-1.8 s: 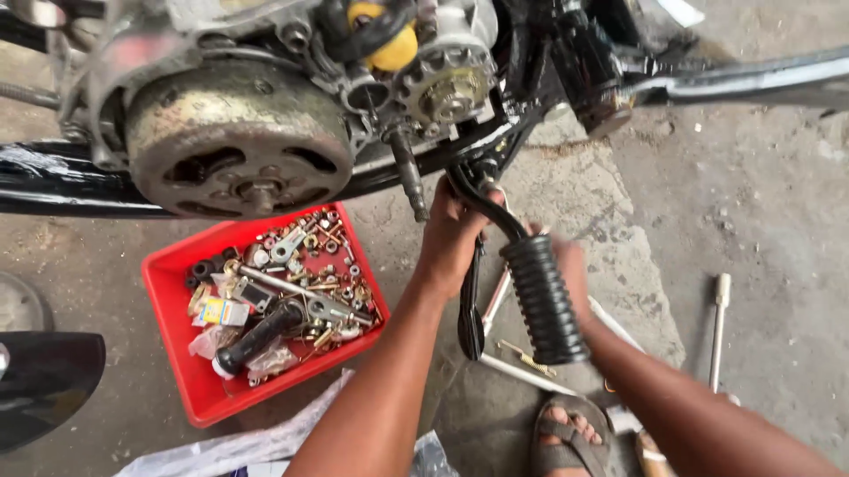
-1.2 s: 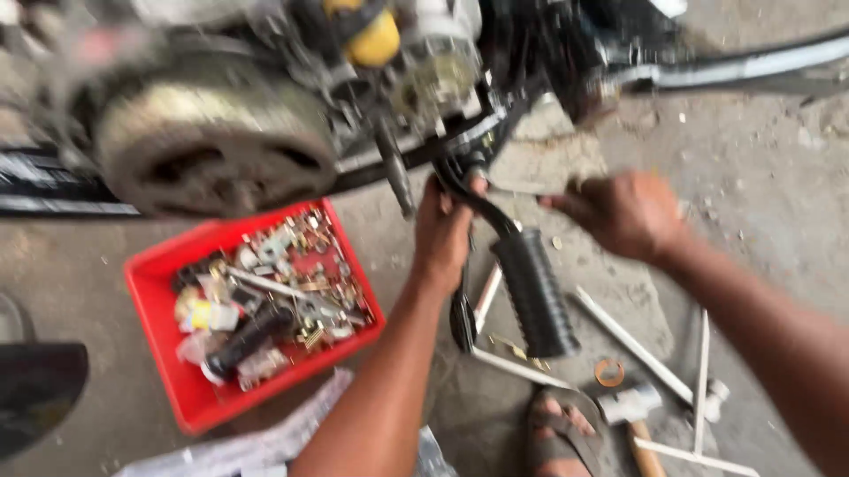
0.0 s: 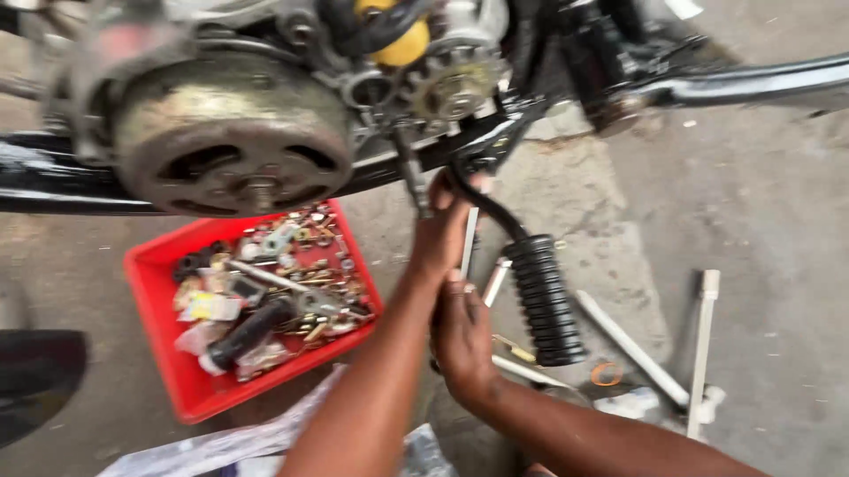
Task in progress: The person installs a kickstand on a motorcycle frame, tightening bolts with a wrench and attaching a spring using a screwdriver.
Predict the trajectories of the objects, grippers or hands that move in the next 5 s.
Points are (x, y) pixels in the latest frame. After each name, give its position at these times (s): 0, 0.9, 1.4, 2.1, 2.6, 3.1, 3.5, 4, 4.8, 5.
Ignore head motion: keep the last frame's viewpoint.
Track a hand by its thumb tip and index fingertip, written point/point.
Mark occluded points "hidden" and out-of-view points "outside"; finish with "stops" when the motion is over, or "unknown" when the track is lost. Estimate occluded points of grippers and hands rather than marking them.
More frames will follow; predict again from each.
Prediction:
silver combination wrench: (466, 262) (571, 189) (531, 236) (594, 154) (588, 169) (480, 254) (540, 228) (571, 198) (564, 204) (542, 225)
left hand: (477, 185)/(471, 177) (483, 182)/(475, 172) (494, 195)/(480, 184) (483, 178)/(472, 179) (476, 183)/(467, 177) (483, 190)/(472, 178) (491, 187)/(477, 175) (484, 183)/(477, 175) stops
right hand: (466, 287)/(457, 292) (551, 209)/(592, 226) (534, 262)/(525, 264) (570, 167)/(626, 157) (543, 195)/(598, 201) (493, 272)/(483, 279) (537, 237)/(545, 258) (543, 216)/(587, 242) (544, 212)/(591, 236) (524, 229)/(548, 252)

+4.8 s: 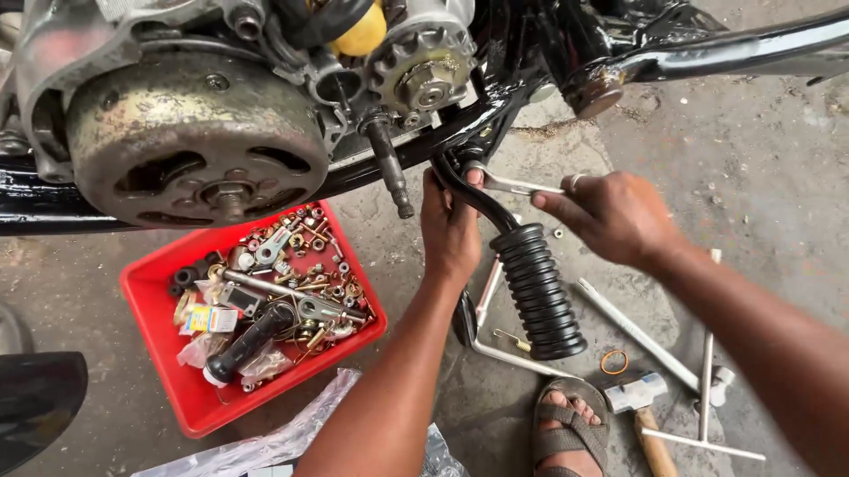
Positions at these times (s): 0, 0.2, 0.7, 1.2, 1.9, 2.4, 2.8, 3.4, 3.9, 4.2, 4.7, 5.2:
silver combination wrench: (561, 193) (541, 215) (561, 211) (556, 182) (509, 269) (561, 221) (584, 168) (531, 239) (507, 245) (536, 225) (566, 191) (509, 243)
left hand: (474, 177)/(469, 173) (478, 179)/(470, 172) (490, 186)/(477, 169) (474, 170)/(470, 164) (478, 189)/(471, 167) (487, 184)/(479, 166) (475, 178)/(470, 166) (497, 182)/(486, 168) (497, 187)/(481, 170) (498, 187)/(477, 170) (482, 178)/(472, 166) (506, 188)/(482, 166)
right hand: (541, 202)/(591, 224) (522, 220)/(548, 242) (556, 223)/(574, 233) (547, 196)/(598, 217) (496, 281)/(503, 289) (559, 223)/(568, 237) (552, 182)/(602, 193) (534, 246)/(546, 258) (532, 269)/(519, 273) (546, 236)/(549, 250) (548, 203)/(596, 219) (537, 274)/(540, 259)

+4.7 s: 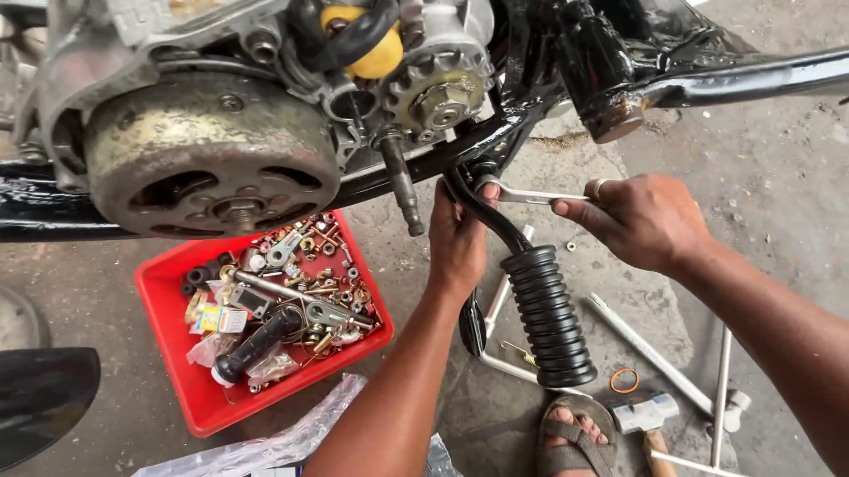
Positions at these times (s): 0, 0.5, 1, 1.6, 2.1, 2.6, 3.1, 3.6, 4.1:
silver combination wrench: (577, 200) (518, 249) (569, 213) (572, 218) (554, 220) (587, 202) (576, 215) (598, 197) (577, 204)
left hand: (491, 186)/(482, 173) (516, 196)/(491, 172) (498, 182)/(491, 169) (504, 189)/(489, 173) (499, 180)/(491, 169) (504, 187)/(492, 178) (505, 183)/(494, 176) (508, 178)/(493, 166) (507, 179)/(498, 165)
right hand: (559, 211)/(608, 230) (546, 281)/(549, 267) (557, 217)/(586, 243) (569, 228)/(581, 237) (543, 223)/(564, 242) (570, 215)/(605, 236) (557, 226)/(585, 237) (575, 205)/(619, 226) (561, 218)/(600, 231)

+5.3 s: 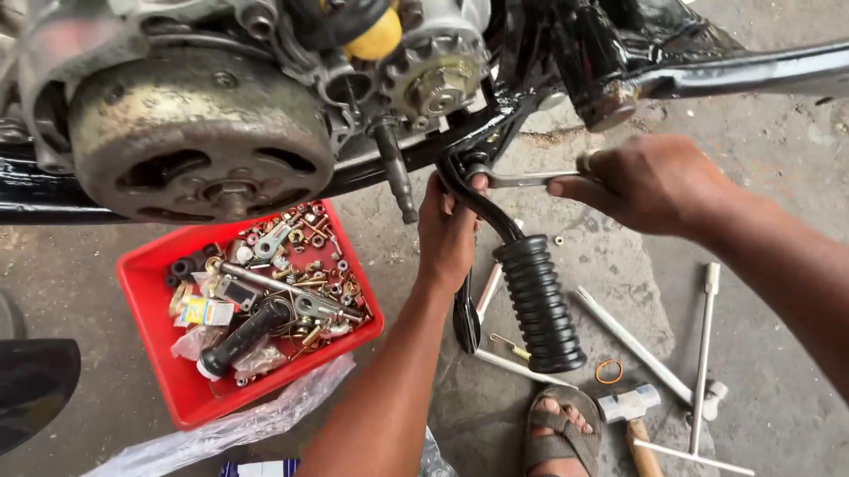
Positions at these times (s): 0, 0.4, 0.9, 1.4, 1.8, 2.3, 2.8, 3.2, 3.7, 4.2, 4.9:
silver combination wrench: (584, 174) (581, 190) (515, 249) (567, 213) (519, 259) (569, 195) (495, 244) (583, 183) (589, 159) (585, 176) (579, 199)
left hand: (479, 179)/(473, 184) (484, 182)/(477, 175) (482, 205)/(466, 196) (481, 190)/(477, 190) (497, 195)/(481, 183) (486, 182)/(482, 179) (496, 188)/(483, 177) (497, 184)/(480, 176) (487, 177)/(478, 175) (503, 183)/(487, 180) (491, 181)/(485, 179)
right hand: (561, 195)/(621, 203) (568, 214)/(591, 225) (550, 278)/(546, 272) (549, 225)/(593, 253) (543, 274)/(519, 267) (556, 207)/(616, 231) (505, 260)/(491, 276) (571, 199)/(625, 217) (570, 182)/(631, 192) (520, 264)/(518, 247) (556, 208)/(599, 236)

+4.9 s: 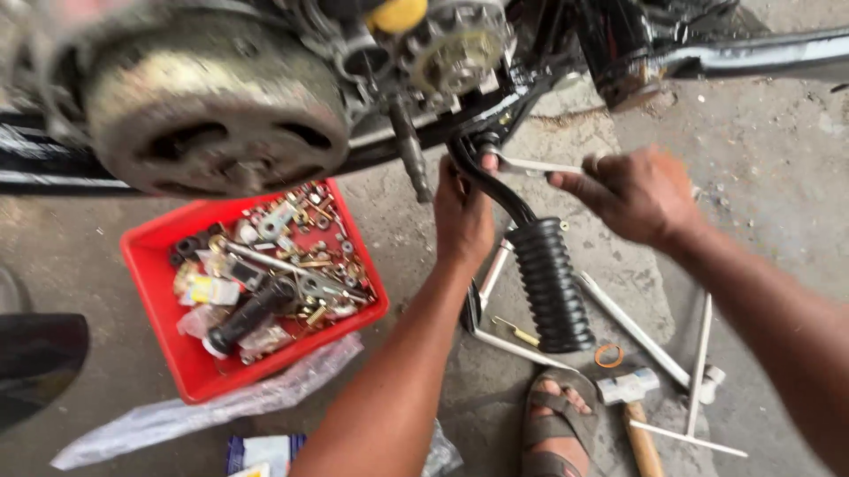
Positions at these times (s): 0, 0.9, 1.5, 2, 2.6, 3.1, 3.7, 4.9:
silver combination wrench: (578, 171) (581, 171) (494, 238) (576, 169) (504, 218) (511, 214) (588, 133) (574, 174)
right hand: (556, 180)/(598, 209) (563, 179)/(605, 203) (546, 270)/(561, 278) (556, 178)/(611, 202) (507, 227)/(499, 252) (514, 236)/(508, 238) (566, 152)/(624, 148) (550, 182)/(585, 202)

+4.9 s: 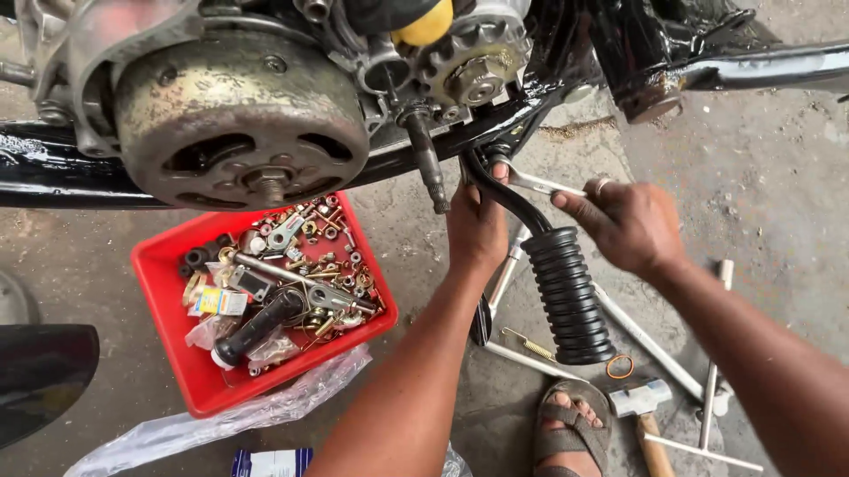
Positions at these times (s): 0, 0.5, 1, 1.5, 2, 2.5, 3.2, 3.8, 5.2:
silver combination wrench: (581, 195) (551, 220) (588, 189) (589, 187) (591, 186) (527, 231) (599, 158) hidden (602, 173)
left hand: (503, 166)/(503, 171) (522, 176)/(503, 161) (505, 160)/(507, 170) (528, 176)/(511, 166) (513, 158)/(509, 165) (523, 172)/(508, 156) (502, 158)/(498, 158) (517, 170)/(506, 162) (512, 154)/(512, 165)
right hand: (558, 202)/(592, 222) (551, 244)/(558, 238) (561, 196)/(601, 214) (558, 245)/(553, 255) (568, 196)/(607, 217) (531, 245)/(518, 265) (568, 177)/(627, 195) (568, 227)/(570, 235) (568, 183)/(618, 207)

